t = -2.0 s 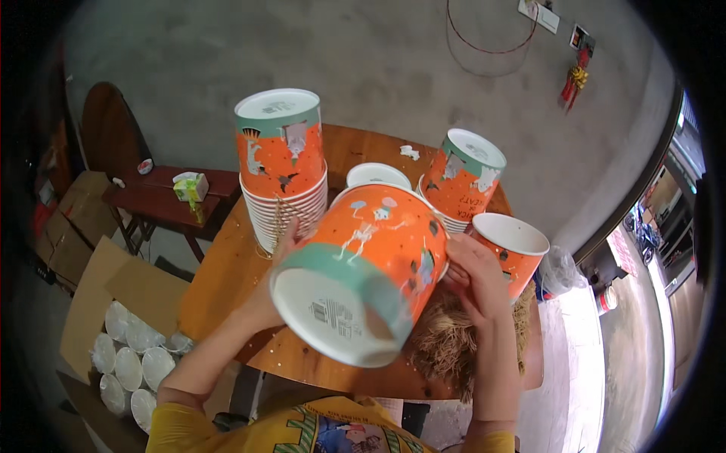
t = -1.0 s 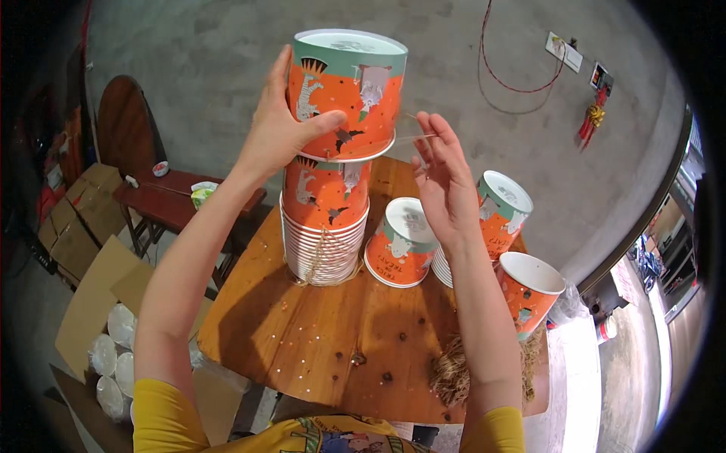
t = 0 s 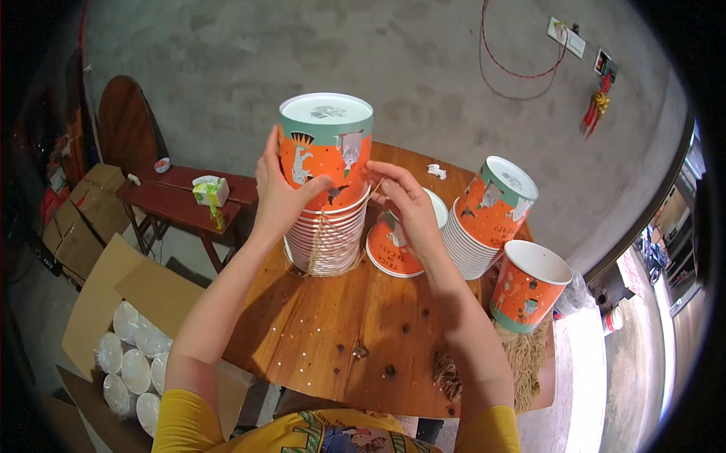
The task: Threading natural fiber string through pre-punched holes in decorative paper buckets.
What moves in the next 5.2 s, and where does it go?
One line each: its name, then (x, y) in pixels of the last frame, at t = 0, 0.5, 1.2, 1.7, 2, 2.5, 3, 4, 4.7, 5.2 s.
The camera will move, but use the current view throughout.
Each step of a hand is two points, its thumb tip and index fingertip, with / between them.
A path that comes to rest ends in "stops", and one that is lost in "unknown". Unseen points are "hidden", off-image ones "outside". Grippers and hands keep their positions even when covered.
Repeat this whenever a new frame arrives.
orange Halloween paper bucket: (397, 240) (407, 231) (428, 252) (427, 260) (396, 270) (410, 221) (404, 224) (429, 234) stops
orange Halloween paper bucket: hidden hidden (382, 286) (376, 299) (308, 314) (281, 310) (367, 305) (400, 300) stops
left hand: (326, 179)/(271, 129) (365, 444)/outside (364, 278)/(354, 267) (363, 278)/(366, 274) (291, 305)/(293, 301) (207, 339)/(207, 331) (328, 341)/(334, 329) (365, 352)/(389, 343) (410, 387)/(430, 380) (412, 387)/(433, 373)
right hand: (387, 183)/(377, 166) (414, 233)/(420, 225) (441, 261)/(449, 254) (467, 252)/(470, 251) (443, 269)/(448, 265) (439, 260)/(429, 247) (420, 255)/(409, 249) (511, 368)/(514, 366) (472, 373)/(471, 364) (471, 365)/(479, 355)

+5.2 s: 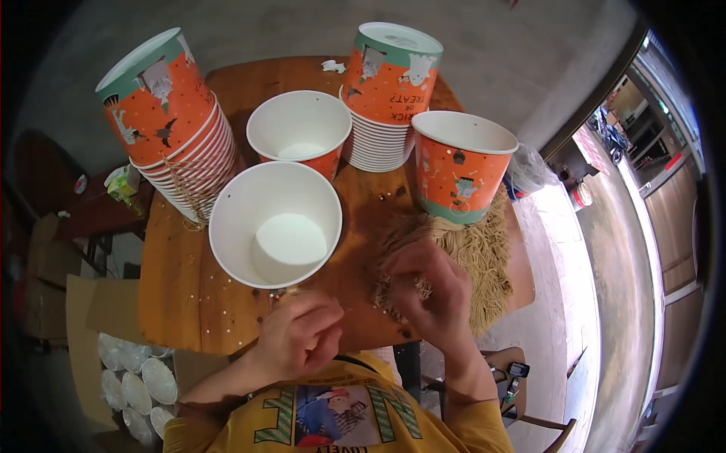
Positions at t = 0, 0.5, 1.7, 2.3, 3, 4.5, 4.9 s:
piece of natural fiber string: hidden (466, 272) hidden hidden (410, 315) (207, 365) (310, 324)
left hand: (331, 326)/(341, 308) (374, 310)/(378, 273) (151, 266)/(137, 263) (153, 268)/(138, 265) (346, 452)/outside (203, 359)/(203, 346) (291, 332)/(302, 310)
right hand: (395, 285)/(397, 272) (433, 354)/(458, 336) (511, 224)/(515, 225) (514, 229)/(516, 229) (417, 313)/(418, 307) (223, 373)/(222, 370) (312, 333)/(309, 327)

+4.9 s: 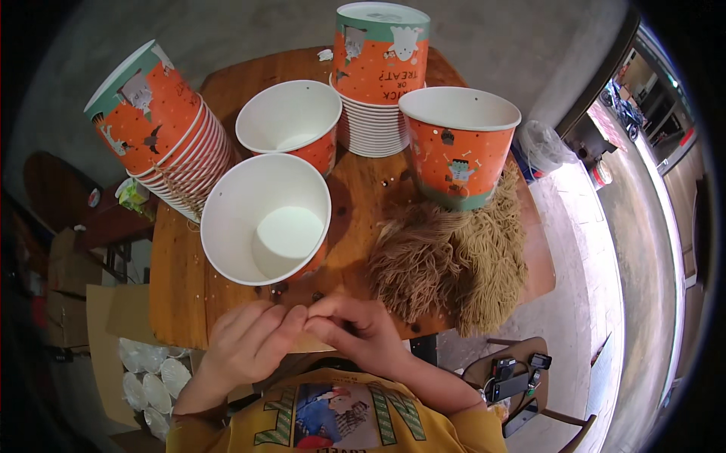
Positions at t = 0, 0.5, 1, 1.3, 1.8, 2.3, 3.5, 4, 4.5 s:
piece of natural fiber string: (306, 319) (333, 257) (328, 264) (335, 282) (332, 262) (321, 248) (329, 250) (308, 229) (323, 213)
left hand: (289, 328)/(296, 306) (288, 253)/(295, 241) (299, 259)/(313, 234) (318, 287)/(319, 269) (304, 264)/(304, 257) (299, 249)/(308, 231) (294, 230)/(290, 232) (297, 221)/(298, 222) (323, 231)/(319, 233)
right hand: (308, 329)/(306, 323) (341, 268)/(348, 262) (335, 272)/(340, 268) (331, 289)/(338, 284) (332, 270)/(337, 267) (327, 253)/(331, 251) (342, 248)/(341, 244) (317, 237)/(320, 229) (329, 218)/(327, 213)

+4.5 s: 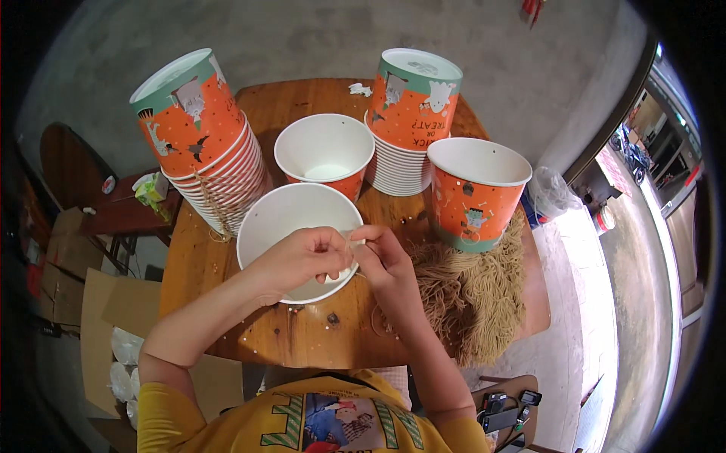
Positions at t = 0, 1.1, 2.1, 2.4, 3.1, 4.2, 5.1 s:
piece of natural fiber string: (351, 243) (349, 245) (359, 258) (372, 262) (364, 274) (367, 262) (361, 266)
left hand: (348, 259)/(344, 260) (337, 224)/(342, 235) (361, 262)/(357, 265) (367, 267)/(368, 269) (366, 267)/(368, 267) (361, 266)/(370, 250) (345, 273)/(350, 263)
right hand: (356, 248)/(353, 243) (359, 256)/(367, 250) (361, 253)/(366, 255) (373, 236)/(376, 238) (358, 287)/(367, 286) (369, 270)/(375, 269) (362, 273)/(371, 272)

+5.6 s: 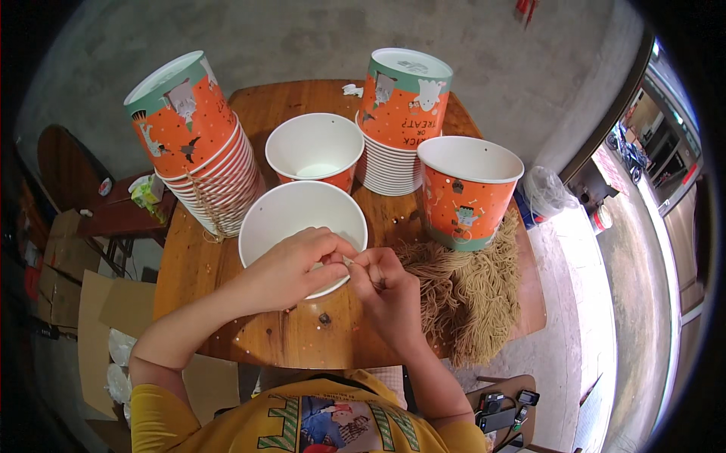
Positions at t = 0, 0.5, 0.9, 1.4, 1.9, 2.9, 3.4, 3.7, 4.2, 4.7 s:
piece of natural fiber string: (349, 262) (348, 266) (346, 268) (365, 264) (365, 268) (359, 267) (359, 268) (358, 265) (356, 270) (358, 275)
left hand: (340, 272)/(346, 258) (340, 267)/(336, 260) (342, 266)/(338, 258) (349, 264)/(345, 245) (350, 262)/(346, 241) (350, 261)/(343, 242) (350, 264)/(343, 246) (352, 267)/(349, 246) (338, 264)/(342, 262) (336, 260)/(336, 259)
right hand: (352, 270)/(363, 272) (347, 272)/(361, 275) (349, 276)/(361, 273) (362, 271)/(368, 258) (363, 270)/(366, 258) (368, 265)/(364, 268) (365, 269)/(366, 268) (363, 266)/(365, 267) (367, 268)/(368, 270) (370, 283)/(373, 280)

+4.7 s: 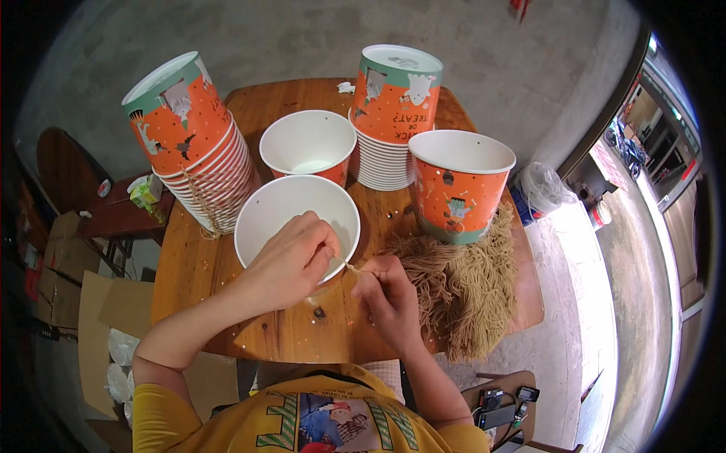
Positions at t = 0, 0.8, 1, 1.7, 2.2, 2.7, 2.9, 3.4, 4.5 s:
orange Halloween paper bucket: (297, 231) (296, 232) (296, 231) (322, 231) (350, 229) (346, 227) (349, 223) (354, 219) (327, 219)
piece of natural fiber string: (349, 267) (346, 271) (348, 281) (336, 307) (322, 308) (316, 307) (325, 294) (331, 273) (350, 274)
left hand: (328, 253)/(328, 252) (329, 254)/(330, 249) (318, 281)/(318, 271) (328, 307)/(339, 308) (315, 270)/(323, 275) (308, 272)/(321, 277) (311, 269)/(324, 272) (290, 267)/(302, 247) (336, 271)/(344, 260)
right hand: (361, 276)/(365, 273) (348, 285)/(357, 278) (355, 305)/(361, 302) (335, 338)/(342, 332) (327, 349)/(331, 348) (322, 354)/(327, 344) (339, 328)/(346, 316) (355, 282)/(361, 274) (354, 277)/(364, 280)

